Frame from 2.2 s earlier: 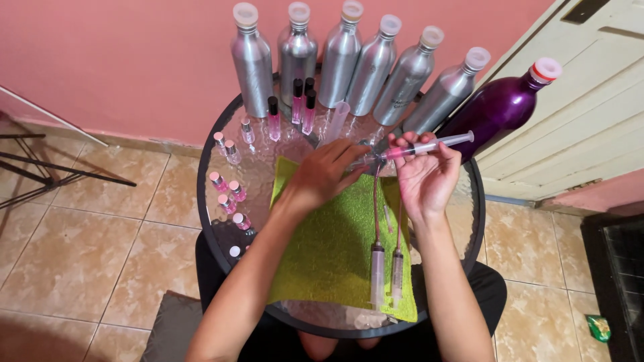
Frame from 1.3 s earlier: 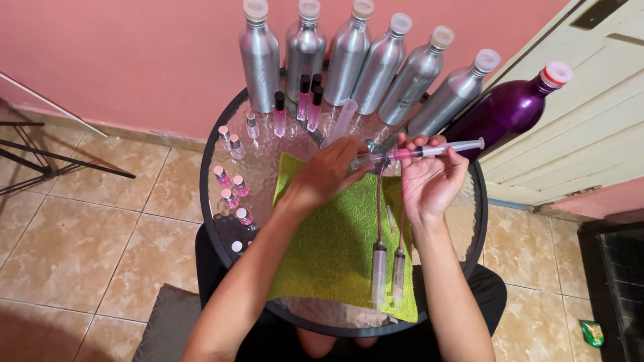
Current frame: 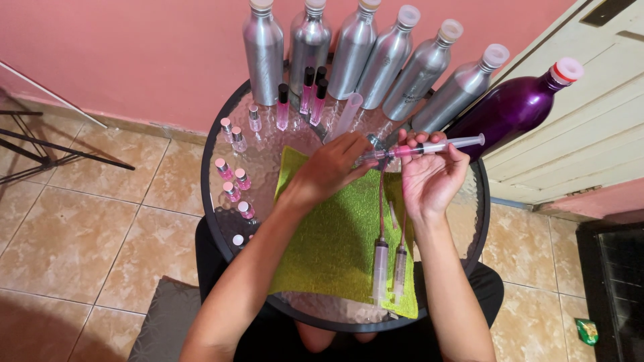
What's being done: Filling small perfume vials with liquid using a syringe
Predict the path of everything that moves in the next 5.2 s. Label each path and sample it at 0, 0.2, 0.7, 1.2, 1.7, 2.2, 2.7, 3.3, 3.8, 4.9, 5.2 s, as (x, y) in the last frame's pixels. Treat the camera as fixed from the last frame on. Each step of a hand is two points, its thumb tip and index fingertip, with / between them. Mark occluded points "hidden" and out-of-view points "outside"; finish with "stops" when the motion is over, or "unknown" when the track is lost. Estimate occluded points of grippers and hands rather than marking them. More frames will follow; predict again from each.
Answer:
plastic syringe with pink liquid: (432, 147) (432, 148) (428, 147) (428, 147) (418, 143) stops
left hand: (375, 163)/(371, 151) (375, 164)/(371, 153) (373, 164)/(368, 154) (373, 165)/(370, 152) (369, 173)/(365, 158) (370, 177)/(367, 162) (372, 178)/(368, 163) (371, 175)/(369, 162) (373, 174)/(370, 163) (374, 177)/(370, 163) (378, 178)/(374, 162)
right hand: (455, 147)/(435, 141) (454, 147)/(435, 142) (449, 146)/(430, 140) (451, 146)/(431, 139) (435, 141)/(410, 131) (430, 137)/(404, 134) stops

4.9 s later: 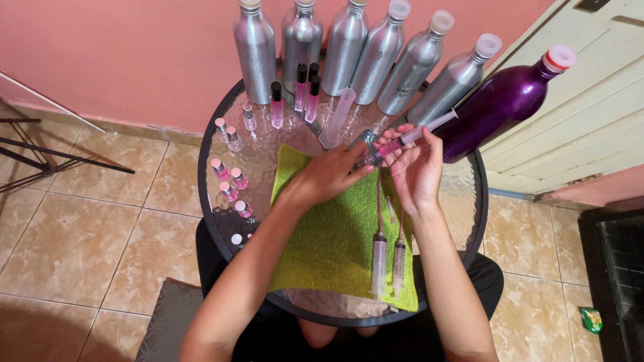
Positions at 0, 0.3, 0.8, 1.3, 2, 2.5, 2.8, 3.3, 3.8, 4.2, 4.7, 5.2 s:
plastic syringe with pink liquid: (411, 136) (410, 135) (412, 135) (413, 135) (417, 136) (418, 137) (415, 137) (417, 136) (418, 136) (421, 137) (427, 140) (396, 148)
small clear glass vial: (364, 161) (365, 163) (366, 161) (370, 164) (373, 166) (374, 168) (371, 167) (372, 165) (367, 158) (369, 155) (370, 165) (366, 182)
right hand: (427, 128)/(400, 127) (427, 128)/(399, 125) (427, 128)/(400, 126) (429, 127)/(402, 126) (435, 128)/(405, 124) (437, 128)/(407, 125) (434, 130)/(403, 125) (435, 129)/(406, 125) (436, 131)/(409, 118) (439, 133)/(409, 121) (477, 135)/(425, 144) (399, 142)/(378, 156)

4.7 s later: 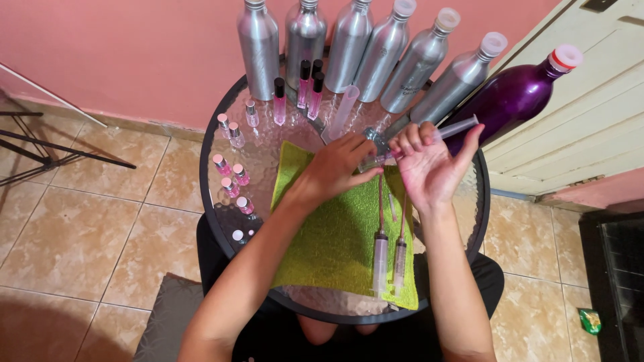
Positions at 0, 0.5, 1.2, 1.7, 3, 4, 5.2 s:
plastic syringe with pink liquid: (431, 137) (399, 145) stops
small clear glass vial: (372, 162) (368, 178) stops
left hand: (379, 173)/(373, 156) (361, 174)/(363, 156) (360, 156)/(354, 153) (351, 179)/(347, 181) (344, 182)/(348, 183) (350, 174)/(353, 164) (355, 171)/(354, 164)
right hand: (481, 133)/(429, 142) (403, 139)/(381, 153) stops

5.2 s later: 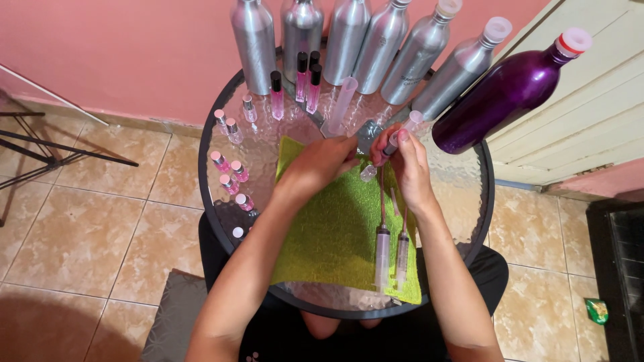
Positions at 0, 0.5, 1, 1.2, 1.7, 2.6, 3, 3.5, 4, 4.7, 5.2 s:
plastic syringe with pink liquid: (399, 137) (400, 136) (400, 138) (396, 141) (383, 135) (373, 112) (373, 111) (375, 111) (369, 106) (373, 111) (378, 112)
small clear glass vial: (368, 172) (368, 172) (368, 172) (369, 172) (363, 158) (342, 146) (343, 147) (343, 146) (343, 141) (347, 145) (350, 146)
left hand: (354, 165)/(354, 158) (343, 162)/(356, 152) (360, 170)/(361, 159) (370, 186)/(362, 161) (369, 170)/(365, 155) (352, 151)/(348, 135) (354, 153)/(352, 135) (352, 152)/(349, 136) (353, 151)/(348, 136) (355, 156)/(352, 144) (358, 156)/(355, 143)
right hand: (404, 130)/(378, 147) (406, 130)/(378, 145) (409, 132)/(380, 141) (402, 133)/(375, 144) (387, 146)/(384, 133) (339, 195)/(332, 184) (339, 201)/(330, 190) (341, 204)/(333, 180) (348, 183)/(338, 166) (434, 119)/(423, 127) (417, 132)/(435, 121)

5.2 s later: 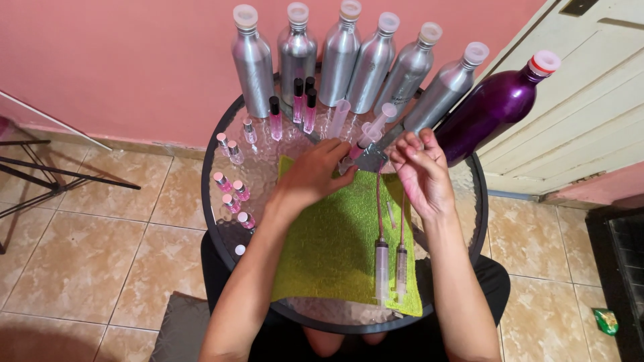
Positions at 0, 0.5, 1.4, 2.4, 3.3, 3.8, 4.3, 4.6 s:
right hand: (408, 149)/(425, 139) (409, 152)/(430, 138) (434, 132)/(427, 164) (445, 136)/(407, 119) (504, 201)/(425, 242) (478, 234)/(425, 261) (447, 252)/(434, 258) (440, 252)/(429, 256)

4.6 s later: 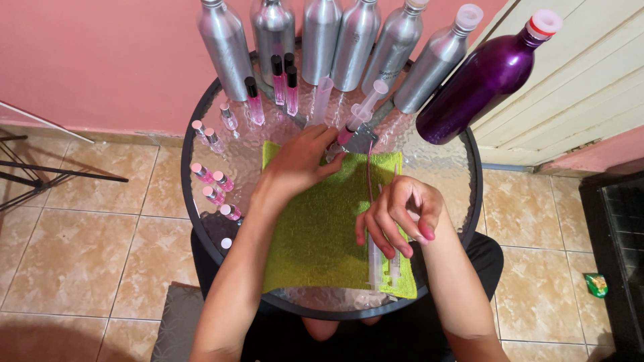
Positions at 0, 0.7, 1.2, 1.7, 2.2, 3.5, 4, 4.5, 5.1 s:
plastic syringe with pink liquid: (360, 112) (361, 113) (362, 113) (366, 116) (369, 120) (367, 141) (380, 137) (392, 143) (379, 143)
small clear glass vial: (333, 150) (333, 151) (334, 151) (336, 154) (338, 156) (338, 168) (343, 165) stops
left hand: (342, 158)/(338, 145) (340, 159)/(337, 147) (342, 159)/(337, 146) (345, 164)/(339, 150) (348, 167)/(342, 152) (342, 180)/(340, 161) stops
right hand: (433, 239)/(422, 243) (423, 229)/(414, 235) (424, 239)/(413, 238) (412, 235)/(404, 240) (434, 199)/(432, 204) (449, 207)/(383, 204) (447, 206)/(379, 210) (514, 163)/(444, 177) (440, 126)/(399, 123)

